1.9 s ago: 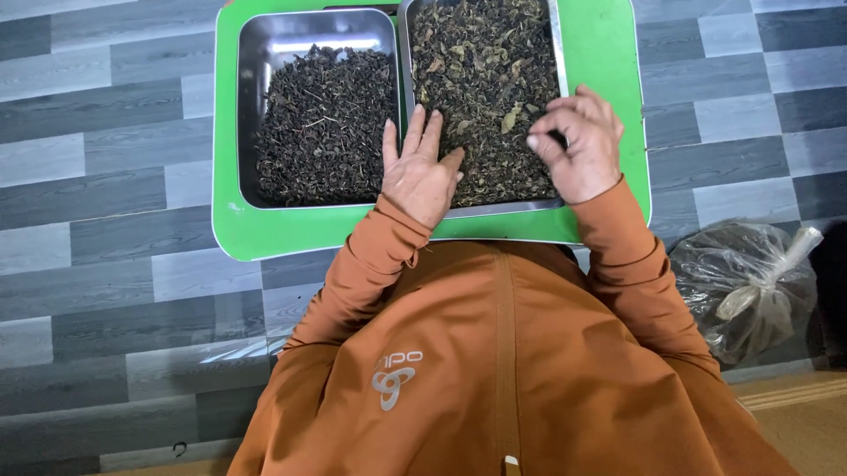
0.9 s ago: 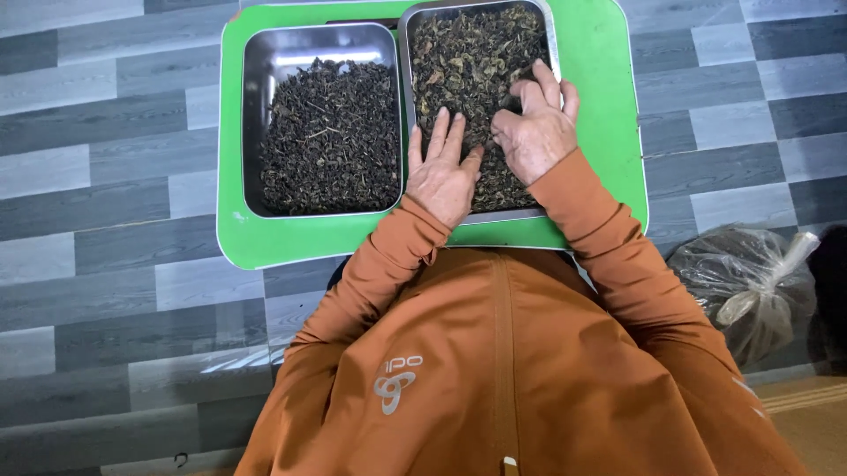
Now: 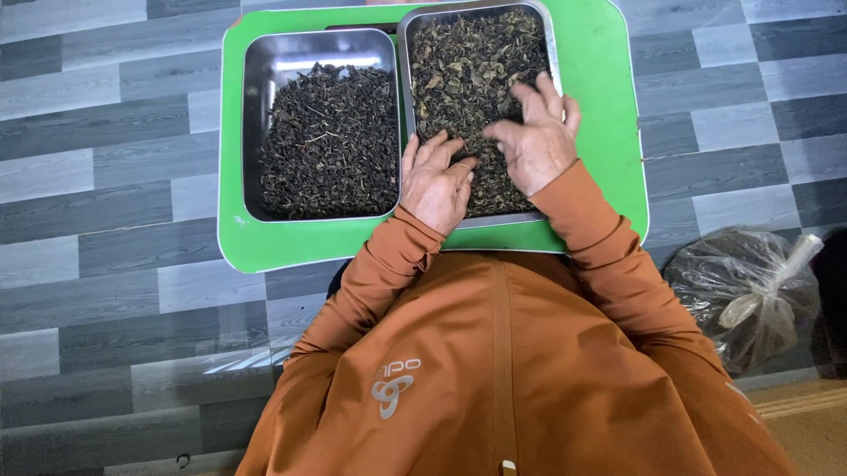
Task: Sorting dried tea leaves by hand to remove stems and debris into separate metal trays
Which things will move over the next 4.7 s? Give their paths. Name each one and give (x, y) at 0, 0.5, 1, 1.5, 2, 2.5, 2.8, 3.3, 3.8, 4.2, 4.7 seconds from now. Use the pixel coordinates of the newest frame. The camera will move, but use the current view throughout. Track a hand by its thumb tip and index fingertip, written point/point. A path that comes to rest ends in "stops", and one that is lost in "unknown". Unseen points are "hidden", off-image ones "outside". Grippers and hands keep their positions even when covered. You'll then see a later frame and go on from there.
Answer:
left hand: (465, 178)/(473, 161) (453, 174)/(449, 121) (450, 179)/(432, 123) (450, 179)/(425, 121) (450, 181)/(430, 123) (450, 181)/(431, 124) (451, 181)/(432, 125) (452, 180)/(433, 124) (457, 178)/(450, 132) (467, 181)/(471, 157) (490, 166)/(486, 142)
right hand: (507, 144)/(492, 141) (508, 146)/(508, 145) (512, 158)/(494, 163) (512, 121)/(493, 112) (484, 137)/(483, 129) (479, 134)/(478, 120) (479, 125)/(478, 120) (495, 130)/(495, 129) (438, 117)/(442, 115) (373, 125)/(382, 128) (513, 157)/(511, 124)

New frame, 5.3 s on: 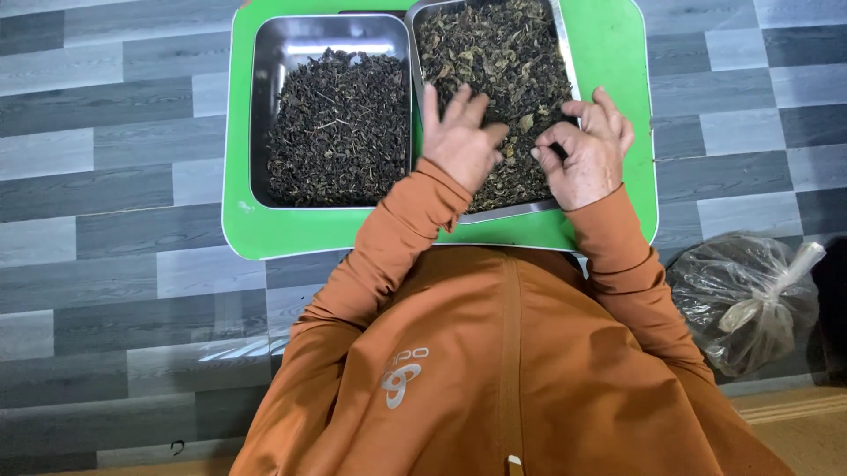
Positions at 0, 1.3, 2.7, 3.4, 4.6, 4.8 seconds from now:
left hand: (490, 161)/(495, 138) (480, 138)/(477, 137) (465, 124)/(472, 120) (481, 130)/(478, 130) (282, 136)/(284, 118) (287, 127)/(286, 104)
right hand: (541, 154)/(543, 148) (524, 160)/(527, 153) (523, 143)/(517, 137) (546, 132)/(546, 132) (370, 109)/(355, 116) (410, 79)/(402, 96)

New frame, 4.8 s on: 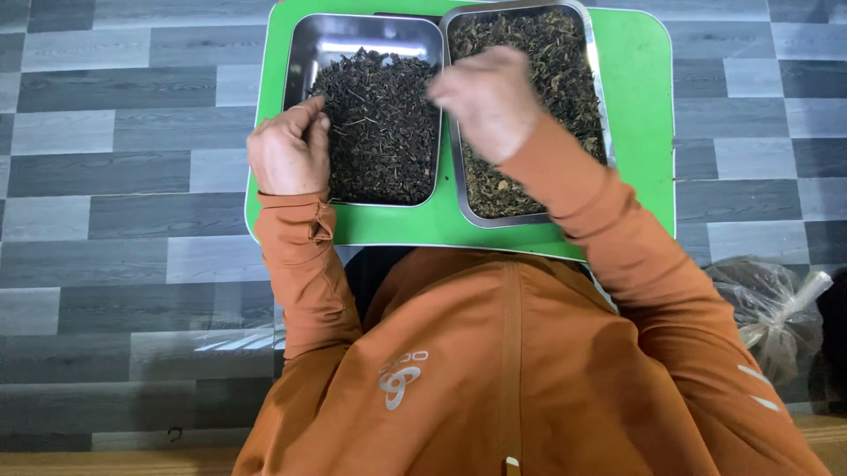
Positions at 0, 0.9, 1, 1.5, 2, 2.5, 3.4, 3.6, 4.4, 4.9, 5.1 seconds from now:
left hand: (320, 126)/(321, 103) (525, 155)/(521, 153) (509, 154)/(512, 145) (534, 167)/(541, 157) (528, 166)/(534, 150) (524, 169)/(524, 156) (519, 155)/(523, 148) (510, 151)/(515, 146) (522, 147)/(531, 119) (528, 151)/(534, 110) (525, 142)/(535, 111)
right hand: (444, 86)/(435, 102) (588, 153)/(592, 149) (592, 154)/(595, 144) (564, 166)/(566, 156) (563, 171)/(569, 158) (554, 175)/(564, 172) (581, 158)/(579, 155) (581, 161)/(580, 158) (571, 147)/(563, 140) (546, 146)/(545, 138) (546, 146)/(547, 138)

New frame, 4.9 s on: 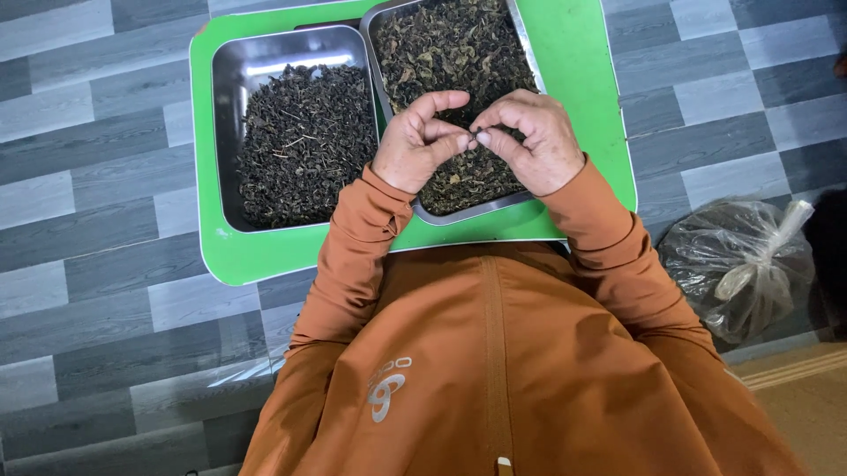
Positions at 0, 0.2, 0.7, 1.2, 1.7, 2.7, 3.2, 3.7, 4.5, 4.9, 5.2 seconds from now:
left hand: (467, 140)/(465, 96) (462, 131)/(466, 96) (462, 143)/(457, 90) (460, 134)/(450, 84) (463, 136)/(444, 81) (405, 141)/(402, 122) (469, 157)/(469, 139) (282, 125)/(271, 104) (477, 159)/(484, 147) (479, 164)/(480, 148) (471, 152)/(471, 147)
right hand: (479, 133)/(476, 125) (479, 133)/(479, 125) (488, 147)/(480, 121) (490, 137)/(490, 127) (481, 137)/(485, 131) (482, 146)/(482, 149) (475, 142)/(471, 152) (512, 130)/(513, 125) (505, 135)/(507, 129) (515, 133)/(511, 128) (513, 138)/(514, 133)

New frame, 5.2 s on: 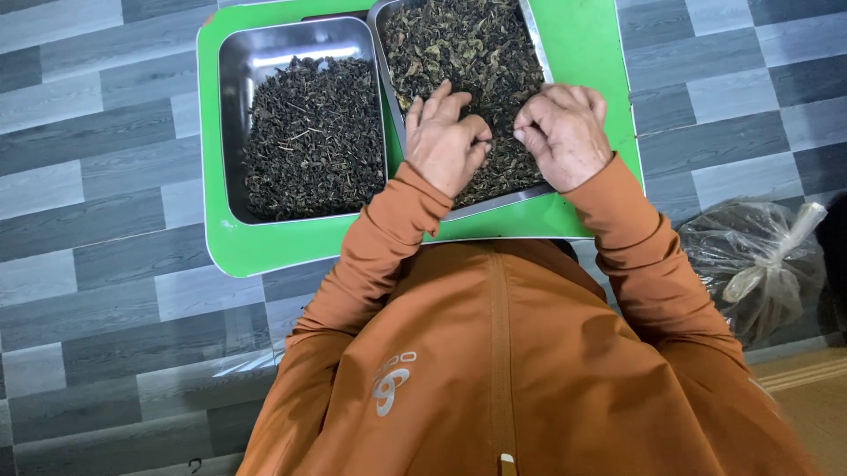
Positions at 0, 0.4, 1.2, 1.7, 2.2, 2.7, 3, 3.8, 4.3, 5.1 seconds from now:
left hand: (480, 150)/(479, 145) (471, 134)/(476, 126) (290, 126)/(279, 104) (408, 121)/(407, 111) (498, 201)/(490, 188) (481, 216)/(491, 199) (471, 220)/(480, 201) (475, 126)/(475, 118) (189, 151)/(156, 139) (200, 172)/(196, 175)
right hand: (521, 135)/(523, 131) (517, 136)/(507, 120) (518, 129)/(505, 128) (514, 135)/(508, 125) (516, 125)/(518, 120) (533, 105)/(533, 93) (533, 108)/(533, 93) (551, 126)/(551, 112) (624, 119)/(641, 95) (612, 129)/(633, 106)

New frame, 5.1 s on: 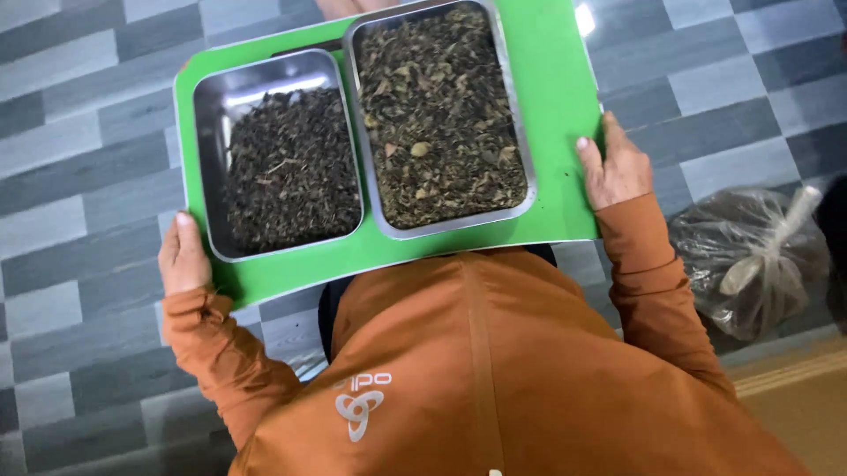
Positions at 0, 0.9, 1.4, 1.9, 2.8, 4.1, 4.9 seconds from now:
left hand: (188, 210)/(187, 211) (264, 170)/(216, 146) (497, 177)/(526, 145) (455, 174)/(451, 185) (475, 182)/(475, 170) (489, 168)/(485, 160) (473, 164)/(476, 143)
right hand: (582, 141)/(603, 116) (588, 140)/(617, 117) (535, 172)/(538, 163) (542, 172)/(544, 168) (503, 142)/(500, 147) (500, 162)/(497, 151) (499, 153)/(494, 146)

